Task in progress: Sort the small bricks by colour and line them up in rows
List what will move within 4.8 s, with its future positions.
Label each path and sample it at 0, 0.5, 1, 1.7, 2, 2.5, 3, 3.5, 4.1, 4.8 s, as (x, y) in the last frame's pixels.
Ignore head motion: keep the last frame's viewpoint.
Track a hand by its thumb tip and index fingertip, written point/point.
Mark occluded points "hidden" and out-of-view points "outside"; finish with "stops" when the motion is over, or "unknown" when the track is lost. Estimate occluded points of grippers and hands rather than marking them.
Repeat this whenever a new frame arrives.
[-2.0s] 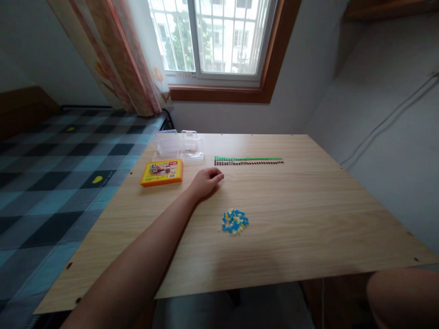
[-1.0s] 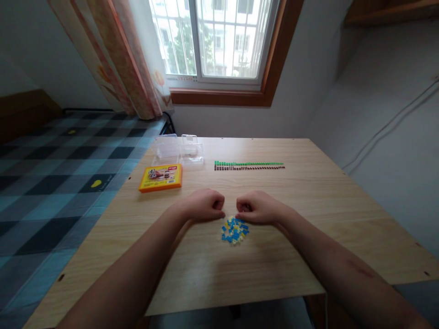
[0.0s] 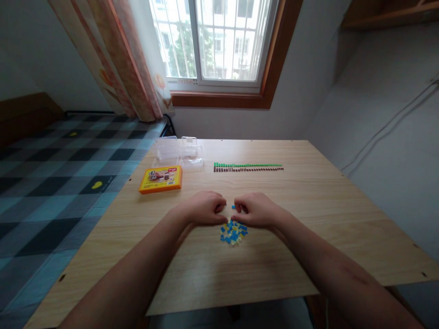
small blue brick: hidden (232, 220) (232, 212) (232, 211) (232, 211) (232, 211) hidden hidden hidden hidden
small blue brick: hidden hidden hidden (227, 224) (225, 221) (224, 213) (227, 209) (228, 211) hidden hidden
left hand: (224, 220)/(215, 215) (223, 219)/(215, 214) (224, 221)/(215, 215) (225, 223)/(216, 216) (222, 219)/(213, 213) (222, 212)/(212, 211) (227, 208)/(216, 211) (233, 218)/(221, 213) (227, 221)/(215, 216) (227, 218)/(218, 216)
right hand: (234, 219)/(242, 215) (234, 219)/(241, 215) (235, 210)/(243, 212) (242, 221)/(245, 217) (241, 218)/(245, 216) (236, 208)/(241, 210) (235, 216)/(245, 215) (242, 216)/(249, 217) (233, 222)/(247, 220) (238, 211)/(247, 214)

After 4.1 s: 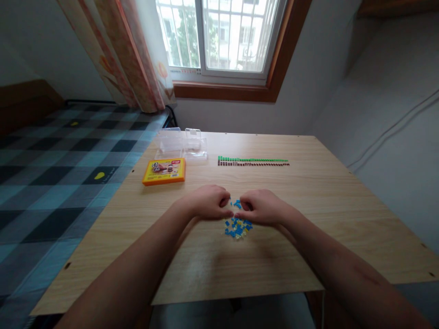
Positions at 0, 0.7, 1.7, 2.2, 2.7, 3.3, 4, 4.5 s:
small blue brick: hidden hidden hidden (227, 225) (223, 223) (225, 205) hidden hidden
left hand: (230, 214)/(219, 209) (231, 212)/(222, 209) (232, 210)/(220, 208) (226, 223)/(220, 210) (221, 222)/(220, 210) (222, 204)/(217, 202) (224, 215)/(219, 205) (230, 219)/(221, 210)
right hand: (237, 216)/(251, 214) (242, 205)/(251, 209) (240, 206)/(249, 208) (253, 221)/(256, 213) (248, 213)/(254, 209) (242, 204)/(250, 206) (238, 224)/(233, 227) (240, 216)/(234, 218)

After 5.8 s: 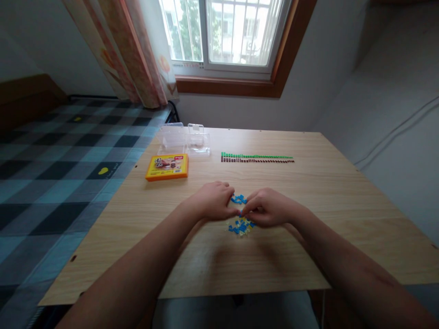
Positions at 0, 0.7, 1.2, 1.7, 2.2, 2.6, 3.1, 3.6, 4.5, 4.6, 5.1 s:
small blue brick: hidden hidden hidden hidden hidden hidden hidden (254, 224) (256, 226) (259, 224) (254, 211)
left hand: (239, 213)/(228, 204) (229, 209)/(225, 204) (235, 206)/(226, 204) (233, 204)/(222, 203) stops
right hand: (251, 216)/(242, 220) (251, 212)/(243, 216) (249, 204)/(248, 204) (250, 203)/(255, 202) (254, 217)/(261, 212) (253, 213)/(261, 211) (254, 217)/(261, 213) (251, 202)/(262, 204) (258, 226)/(266, 214) (259, 223)/(267, 212) (252, 202)/(264, 203)

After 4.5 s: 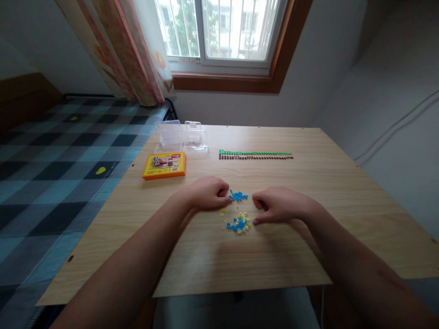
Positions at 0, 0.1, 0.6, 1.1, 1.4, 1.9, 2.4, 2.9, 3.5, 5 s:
small blue brick: (254, 223) (257, 221) (252, 208) hidden hidden hidden hidden hidden hidden hidden
right hand: (256, 223)/(265, 211) (257, 220)/(266, 210) (251, 199)/(262, 200) (248, 199)/(262, 203) (242, 213)/(257, 213) (247, 211)/(257, 213) (249, 213)/(242, 219) (254, 216)/(246, 222) (258, 216)/(252, 223) (249, 200)/(245, 203)

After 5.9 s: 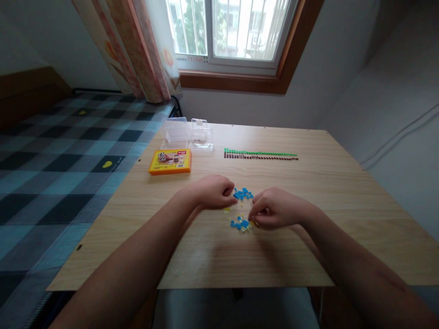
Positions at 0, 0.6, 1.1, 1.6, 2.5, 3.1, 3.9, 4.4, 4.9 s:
small blue brick: hidden (245, 223) (246, 218) (252, 194) hidden hidden hidden hidden hidden
left hand: (235, 202)/(223, 199) (234, 201)/(223, 199) (233, 201)/(223, 199) (227, 199)/(222, 199) (228, 202)/(222, 195) (237, 207)/(226, 198) (239, 215)/(230, 199) (233, 215)/(227, 201) (232, 211)/(225, 200)
right hand: (258, 219)/(252, 226) (254, 225)/(247, 230) (257, 220)/(251, 226) (255, 195)/(250, 196) (250, 206)/(244, 208) (251, 214)/(246, 218) (254, 218)/(244, 222) (250, 206)/(243, 208) (243, 229)/(234, 229)

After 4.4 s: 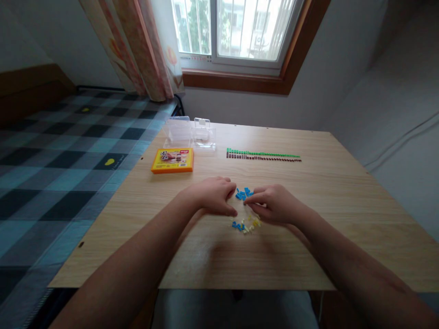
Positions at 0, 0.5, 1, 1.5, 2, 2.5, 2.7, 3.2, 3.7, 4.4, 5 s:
small blue brick: hidden hidden hidden (235, 225) (235, 227) (242, 198) hidden hidden hidden hidden hidden
left hand: (235, 215)/(229, 201) (234, 211)/(227, 200) (234, 211)/(226, 199) (235, 210)/(226, 199) (231, 206)/(225, 198) stops
right hand: (252, 207)/(245, 209) (245, 230)/(236, 230) (247, 227)/(237, 229) (248, 220)/(237, 222) (248, 229)/(236, 231) (250, 206)/(243, 206) (251, 221)/(243, 225) (251, 216)/(244, 219) (249, 223)/(241, 226) (252, 227)/(247, 233) (248, 221)/(247, 226)

